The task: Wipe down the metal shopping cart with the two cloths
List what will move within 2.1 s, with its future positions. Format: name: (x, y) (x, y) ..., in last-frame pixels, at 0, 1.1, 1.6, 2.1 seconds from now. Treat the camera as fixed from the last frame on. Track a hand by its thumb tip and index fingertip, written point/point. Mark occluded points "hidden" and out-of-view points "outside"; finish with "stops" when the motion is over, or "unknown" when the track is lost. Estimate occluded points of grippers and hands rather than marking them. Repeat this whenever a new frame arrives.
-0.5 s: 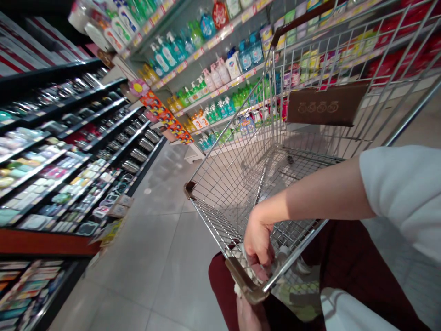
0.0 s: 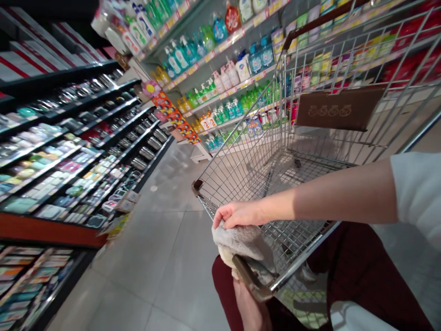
cream cloth: (227, 258) (217, 252) (231, 265) (243, 291)
grey cloth: (243, 244) (250, 243) (263, 256) (246, 256)
left hand: (240, 256)/(240, 251) (224, 262)/(234, 252) (242, 267)/(246, 261) (256, 295)/(252, 279)
right hand: (227, 234)/(215, 231) (232, 239)/(224, 231) (247, 252)/(239, 248) (253, 261)/(245, 256)

